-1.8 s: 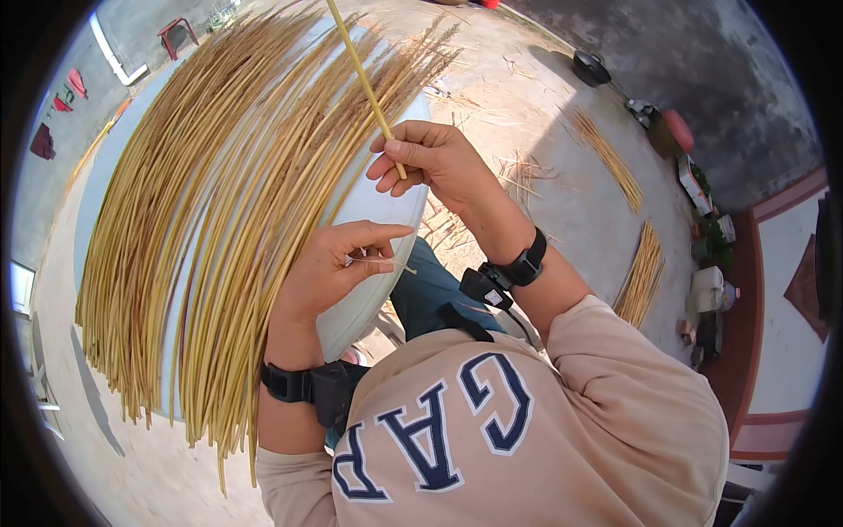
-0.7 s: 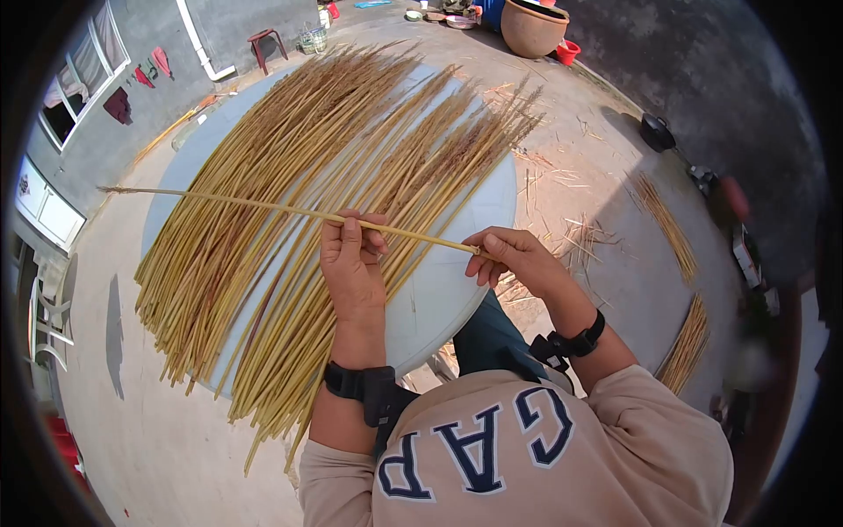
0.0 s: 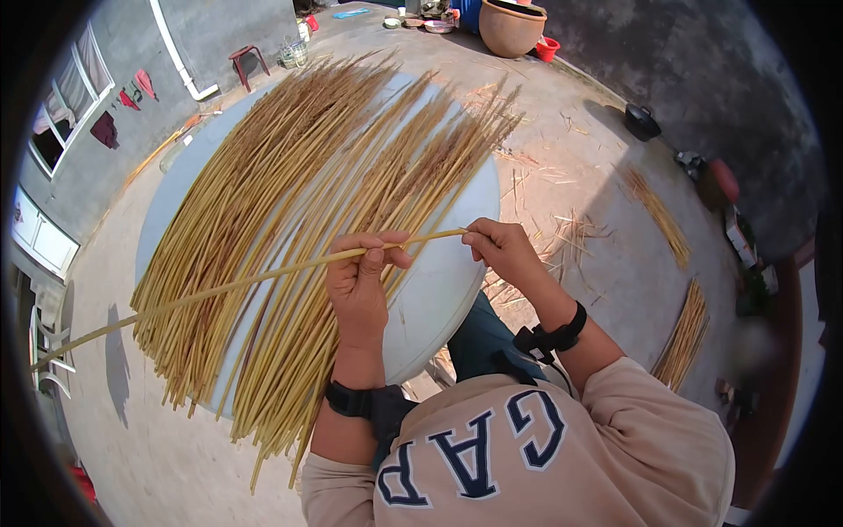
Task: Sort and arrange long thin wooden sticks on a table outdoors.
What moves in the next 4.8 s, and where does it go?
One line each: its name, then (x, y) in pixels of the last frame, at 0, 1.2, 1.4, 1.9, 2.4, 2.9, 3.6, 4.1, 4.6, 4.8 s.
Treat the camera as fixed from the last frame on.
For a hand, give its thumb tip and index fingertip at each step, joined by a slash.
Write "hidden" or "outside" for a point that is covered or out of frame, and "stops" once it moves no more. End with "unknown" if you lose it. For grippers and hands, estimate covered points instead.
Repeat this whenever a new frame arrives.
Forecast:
long thin reed stalk: (237, 285) (151, 356) (116, 379) (187, 211) (286, 262) hidden hidden hidden hidden hidden
long thin reed stalk: hidden hidden hidden hidden hidden hidden (246, 227) (485, 170) (461, 176) (437, 172)
left hand: (380, 250)/(383, 246) (239, 325)/(246, 312) (196, 359)/(203, 348) (195, 356)/(191, 359) (270, 371)/(263, 375) (204, 392)/(199, 386) (192, 386)/(192, 383) (357, 352)/(359, 344) (408, 343)/(408, 339) (413, 353)/(411, 347)
right hand: (466, 240)/(468, 240) (447, 274)/(428, 266) (517, 207)/(496, 192) (414, 316)/(411, 305) (436, 261)/(440, 256) (437, 251)/(441, 251) (439, 251)/(445, 248) (433, 288)/(412, 266) (428, 278)/(413, 304) (425, 272)/(414, 299)

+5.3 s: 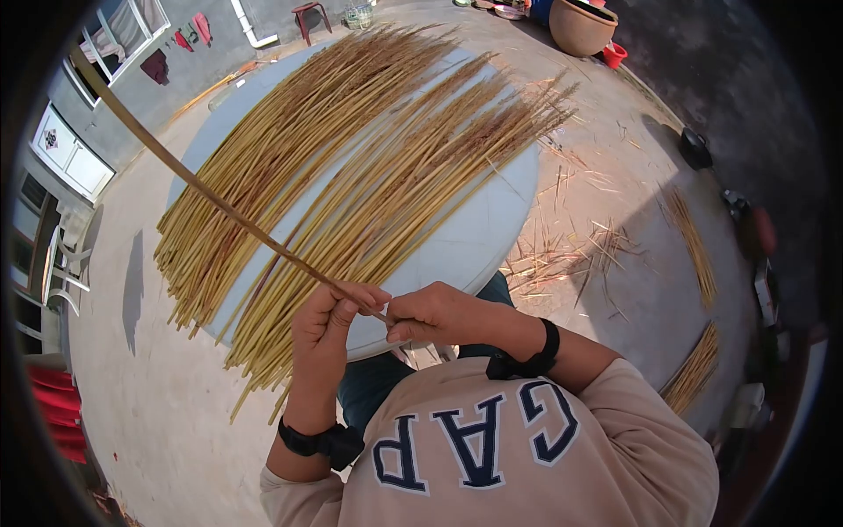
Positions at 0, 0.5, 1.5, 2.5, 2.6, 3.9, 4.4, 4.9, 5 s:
long thin reed stalk: (215, 200) (142, 221) (286, 225) hidden hidden hidden hidden hidden hidden
left hand: (359, 299)/(365, 286) (281, 319)/(289, 314) (238, 322)/(231, 311) (223, 315)/(214, 311) (222, 316)/(214, 313) (445, 279)/(445, 278) (435, 274)/(434, 272) (422, 265)/(421, 267) (421, 264)/(421, 267)
right hand: (394, 335)/(398, 326) (469, 214)/(478, 195) (537, 181)/(543, 163) (442, 233)/(438, 221) (442, 233)/(438, 221) (534, 202)/(517, 201) (531, 203)/(515, 203) (521, 198)/(507, 197) (521, 199)/(506, 199)

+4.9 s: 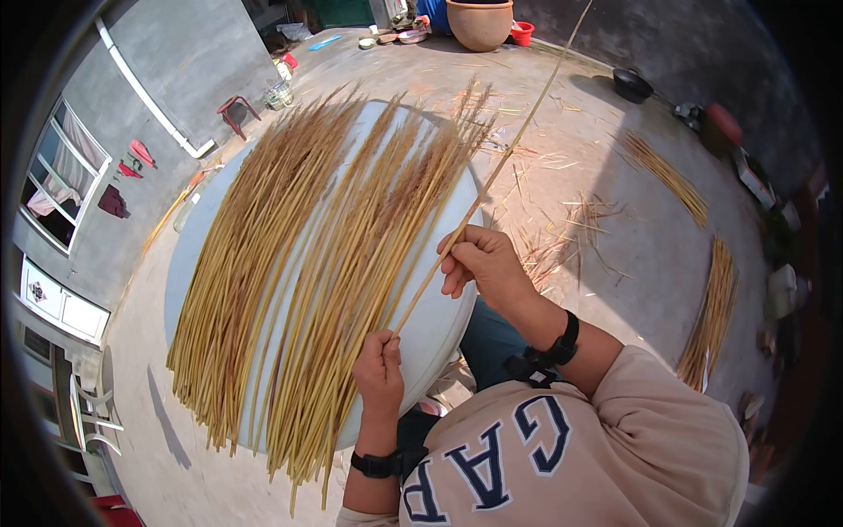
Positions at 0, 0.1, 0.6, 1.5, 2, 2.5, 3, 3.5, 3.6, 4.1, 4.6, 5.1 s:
long thin reed stalk: (498, 169) (497, 169) (427, 168) (339, 194) (416, 207) (434, 205) (445, 201) (444, 193) (447, 194) (417, 179) (465, 180) (491, 183)
left hand: (393, 340)/(394, 340) (392, 339)/(394, 341) (382, 336)/(390, 342) (356, 335)/(366, 335) (381, 334)/(393, 339) (397, 340)/(398, 340) (396, 339)/(397, 342) (386, 343)/(391, 342) (384, 344)/(390, 343) (377, 335)/(387, 338) (391, 340)/(400, 346) (396, 341)/(405, 350)
right hand: (455, 246)/(440, 252) (454, 249)/(441, 255) (453, 267)/(441, 274) (525, 211)/(518, 214) (535, 183)/(516, 186) (406, 315)/(405, 320) (409, 318)/(403, 319) (418, 344)/(412, 344) (419, 346)/(412, 347) (549, 195)/(544, 193) (645, 157)/(639, 156) (427, 304)/(421, 303)

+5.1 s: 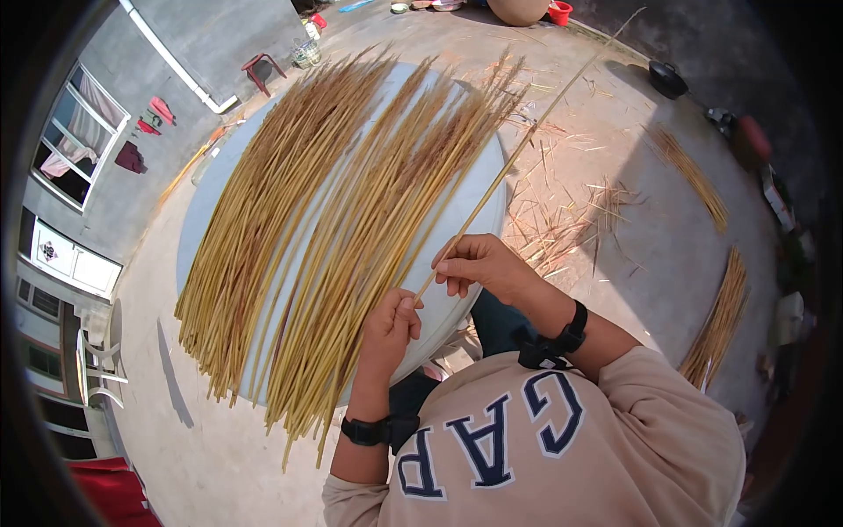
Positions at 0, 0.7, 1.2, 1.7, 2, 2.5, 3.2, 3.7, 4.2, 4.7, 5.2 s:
long thin reed stalk: (519, 149) (521, 162) (488, 164) (296, 172) (344, 157) (409, 163) (382, 168) (453, 181) (494, 156) (472, 164) (441, 155)
left hand: (408, 298)/(416, 309) (416, 306)/(419, 312) (394, 303)/(400, 307) (322, 306)/(337, 305) (350, 307)/(362, 311) (382, 307)/(390, 307) (375, 312)/(387, 317) (399, 318)/(402, 321) (399, 316)/(403, 327) (387, 315)/(398, 328) (376, 315)/(390, 327)
right hand: (443, 263)/(437, 262) (451, 261)/(442, 260) (440, 287)/(433, 288) (506, 213)/(501, 213) (624, 154)/(607, 149) (427, 311)/(420, 297) (501, 210)/(504, 176) (409, 302)/(404, 300) (416, 298)/(410, 295) (410, 297)/(408, 297) (407, 304)/(406, 303)

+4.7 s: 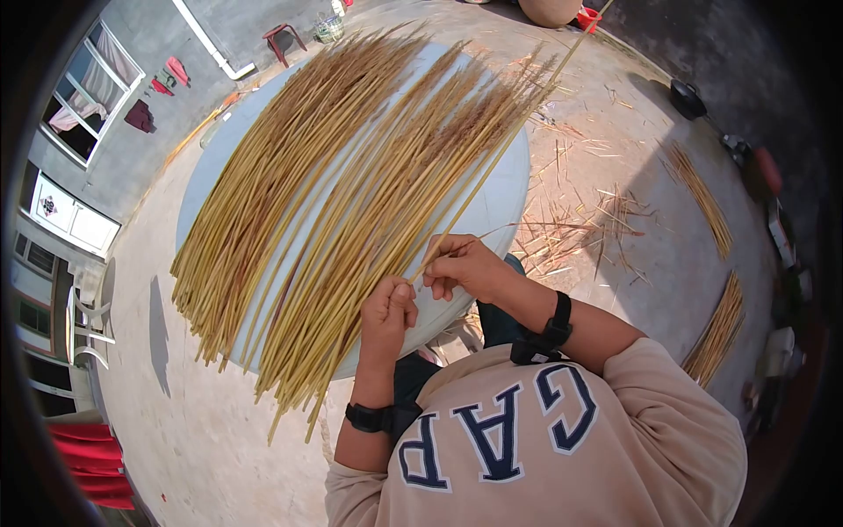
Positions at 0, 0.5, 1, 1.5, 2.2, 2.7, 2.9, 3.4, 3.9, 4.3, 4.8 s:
long thin reed stalk: (508, 140) (480, 126) (488, 143) (450, 129) (523, 137) (522, 129) (515, 130) (478, 163) (345, 245) hidden hidden
left hand: (405, 283)/(413, 298) (394, 281)/(406, 296) (404, 282)/(417, 301) (392, 284)/(405, 306) (416, 286)/(424, 296) (411, 283)/(421, 297) (435, 323)/(440, 319) (385, 308)/(391, 312) (248, 381)/(252, 388) (224, 385)/(221, 385) (250, 347)/(247, 337)
right hand: (431, 266)/(428, 266) (427, 273)/(425, 271) (440, 266)/(437, 265) (555, 144)/(540, 143) (437, 247)/(430, 248) (456, 228)/(451, 236) (458, 222)/(454, 233) (420, 264)/(412, 268) (425, 248)/(422, 247) stops

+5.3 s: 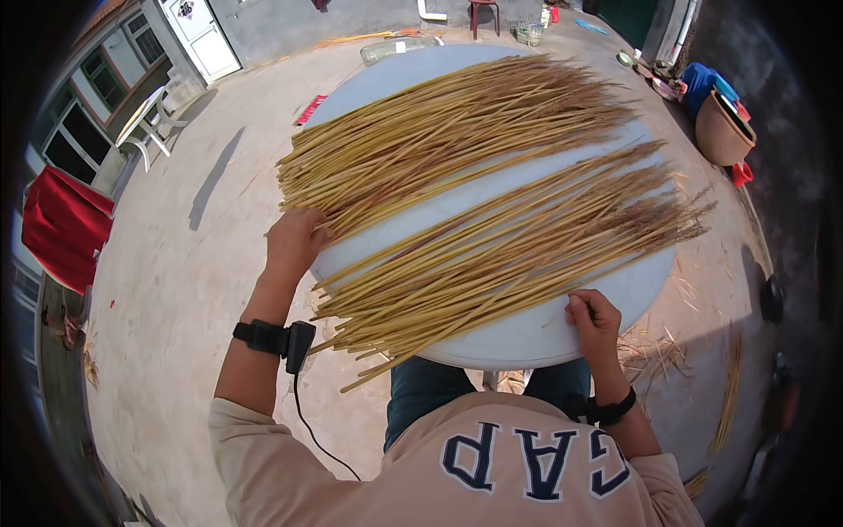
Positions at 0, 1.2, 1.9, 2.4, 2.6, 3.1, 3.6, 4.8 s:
long thin reed stalk: hidden hidden hidden (470, 143) (471, 139) (503, 204) hidden hidden
left hand: (327, 227)/(321, 221) (367, 270)/(375, 267) (337, 236)/(334, 226) (331, 234)/(327, 233) (325, 240)/(325, 244) (340, 287)/(340, 285) (324, 257)/(317, 249) (249, 256)/(255, 280)

